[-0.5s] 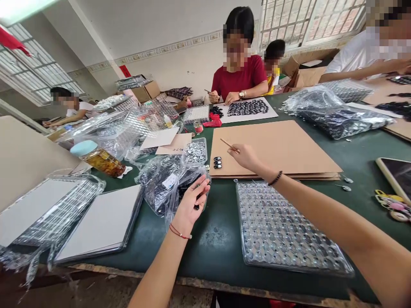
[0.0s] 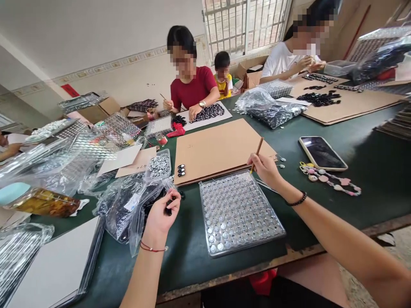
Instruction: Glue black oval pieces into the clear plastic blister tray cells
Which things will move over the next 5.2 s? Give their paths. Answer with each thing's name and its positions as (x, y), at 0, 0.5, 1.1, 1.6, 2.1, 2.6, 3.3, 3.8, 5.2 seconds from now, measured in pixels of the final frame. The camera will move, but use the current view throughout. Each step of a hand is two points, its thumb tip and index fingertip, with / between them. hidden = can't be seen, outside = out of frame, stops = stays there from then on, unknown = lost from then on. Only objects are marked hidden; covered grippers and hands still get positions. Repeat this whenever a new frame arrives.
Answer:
wooden pick-up stick with yellow tip: (257, 154) (251, 164) (233, 196) (234, 195) (244, 187) (250, 181) (260, 173) (246, 197) (237, 204)
black oval piece: (169, 203) (201, 199) (215, 201) (216, 202) (209, 200) (215, 199) (204, 192) (221, 199) (218, 200)
left hand: (175, 193)/(173, 188) (207, 187)/(210, 189) (223, 196)/(225, 202) (225, 197)/(228, 199) (219, 196)/(219, 205) (227, 197)/(229, 193) (214, 188)/(213, 190) (230, 203)/(229, 196) (229, 200)/(229, 197)
right hand: (252, 155)/(247, 165) (244, 168)/(245, 174) (230, 196)/(230, 200) (229, 198)/(229, 200) (235, 189)/(233, 193) (238, 185)/(234, 191) (251, 174)/(243, 179) (234, 199)/(230, 201) (230, 205)/(228, 208)

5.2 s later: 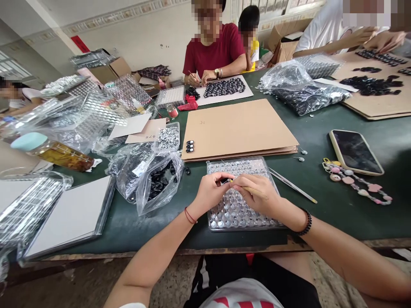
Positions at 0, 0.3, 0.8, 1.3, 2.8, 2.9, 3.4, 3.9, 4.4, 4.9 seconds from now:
wooden pick-up stick with yellow tip: (245, 187) (258, 174) (240, 167) (239, 167) (241, 127) (255, 138) (257, 141) (233, 174) (235, 177) (237, 177)
black oval piece: (224, 181) (226, 184) (227, 182) (231, 181) (189, 138) stops
black oval piece: hidden hidden hidden hidden (200, 169) (198, 165) (194, 169) (222, 172) (224, 173) (221, 175)
left hand: (236, 182)/(236, 179) (238, 186)/(238, 184) (235, 182)/(239, 181) (230, 180)/(236, 174) (201, 162)/(203, 160) (198, 162)/(200, 160) (193, 161)/(194, 159) (223, 177)/(226, 166) (225, 179)/(226, 170) (223, 175)/(225, 177)
right hand: (237, 187)/(234, 190) (242, 178)/(240, 185) (237, 175)/(239, 179) (233, 179)/(232, 172) (232, 130)/(230, 140) (246, 139)/(245, 149) (248, 145)/(247, 153) (233, 177)/(227, 176) stops

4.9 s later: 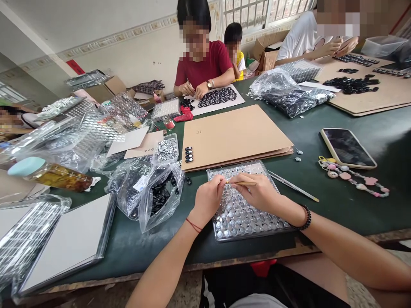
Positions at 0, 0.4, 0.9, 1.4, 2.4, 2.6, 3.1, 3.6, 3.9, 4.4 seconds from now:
wooden pick-up stick with yellow tip: (239, 183) (255, 175) (259, 177) (271, 166) (258, 188) (258, 189) (257, 194) (235, 173) (234, 169) (184, 136)
black oval piece: (223, 182) (218, 187) (212, 183) (211, 182) (228, 190) (227, 189) (227, 189) (229, 191) (228, 186) (187, 144)
left hand: (225, 182)/(226, 184) (227, 180)/(226, 189) (222, 178)/(221, 185) (217, 172)/(219, 169) (238, 193)/(237, 184) (238, 192)/(237, 184) (236, 191)/(237, 185) (239, 195)/(240, 187) (217, 188)/(215, 174) (187, 183)/(188, 179)
right hand: (234, 185)/(229, 185) (239, 177)/(241, 180) (244, 177)/(247, 184) (255, 169)/(253, 173) (242, 188)/(241, 194) (241, 190)/(240, 194) (239, 193)/(237, 197) (236, 179)/(236, 183) (231, 184)/(229, 181) (189, 143)/(187, 145)

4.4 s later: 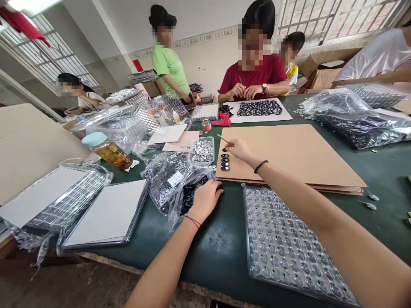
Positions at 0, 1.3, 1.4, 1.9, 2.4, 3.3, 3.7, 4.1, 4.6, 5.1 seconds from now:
wooden pick-up stick with yellow tip: (225, 140) (315, 183) (328, 181) (304, 220) (348, 212) (369, 207) (339, 224) (325, 231) (326, 234) (311, 202)
black oval piece: hidden (267, 200) (267, 206) (277, 217) (261, 199) (272, 213) (277, 219) (274, 216) (276, 215) (281, 223)
left hand: (221, 190)/(222, 185) (284, 200)/(279, 200) (287, 209)/(278, 212) (293, 218)/(290, 221) (281, 203)/(279, 202) (237, 162)/(236, 170) (295, 231)/(287, 224) (290, 225)/(285, 215) (293, 225)/(285, 214) (296, 231)/(293, 224)
right hand: (229, 148)/(225, 149) (308, 186)/(307, 193) (314, 184)/(312, 193) (297, 220)/(295, 223) (319, 208)/(311, 216) (341, 202)/(324, 203) (318, 221)/(307, 222) (306, 225)/(299, 228) (303, 226)/(298, 230) (302, 203)/(298, 216)

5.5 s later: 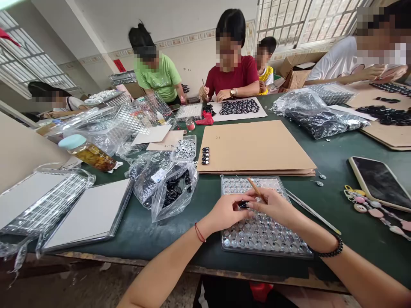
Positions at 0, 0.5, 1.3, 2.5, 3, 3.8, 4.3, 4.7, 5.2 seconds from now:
wooden pick-up stick with yellow tip: (256, 189) (226, 146) (205, 139) (276, 163) (257, 172) (265, 183) (270, 183) (258, 201) (261, 216)
black oval piece: (242, 204) (217, 158) (207, 146) stops
black oval piece: hidden (208, 188) (218, 186) hidden hidden (234, 195) (230, 196) (229, 195) (223, 191)
left hand: (255, 213)/(259, 202) (204, 175)/(201, 174) (218, 183)/(219, 178) (238, 185)/(237, 189) (250, 190)/(239, 195) (245, 193)/(241, 199) (242, 192)/(240, 200) (240, 191)/(239, 199) (235, 187)/(236, 192)
right hand: (249, 202)/(243, 199) (218, 157)/(218, 157) (209, 146)/(208, 147) (269, 167)/(270, 174) (258, 185)/(252, 179) (255, 187)/(255, 192) (265, 174)/(262, 189) (253, 199)/(250, 201) (248, 208)/(247, 209)

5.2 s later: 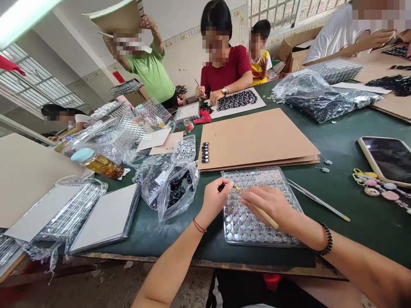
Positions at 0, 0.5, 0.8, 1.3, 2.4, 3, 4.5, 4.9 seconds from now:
wooden pick-up stick with yellow tip: (258, 210) (259, 203) (261, 202) (266, 191) (269, 187) (264, 190) (263, 194) (260, 193)
black oval piece: (221, 187) (213, 180) (218, 184) (227, 189) (230, 188) (234, 188) stops
left hand: (232, 183)/(234, 188) (219, 177)/(222, 178) (185, 147)/(188, 149) (238, 189)/(238, 190) (241, 190)/(239, 191) (244, 193)/(242, 186) stops
right hand: (244, 202)/(244, 204) (247, 198)/(248, 202) (249, 198)/(248, 202) (252, 188)/(250, 190) (257, 185)/(253, 191) (252, 189)/(249, 194) (250, 192)/(248, 196) (250, 192)/(248, 196)

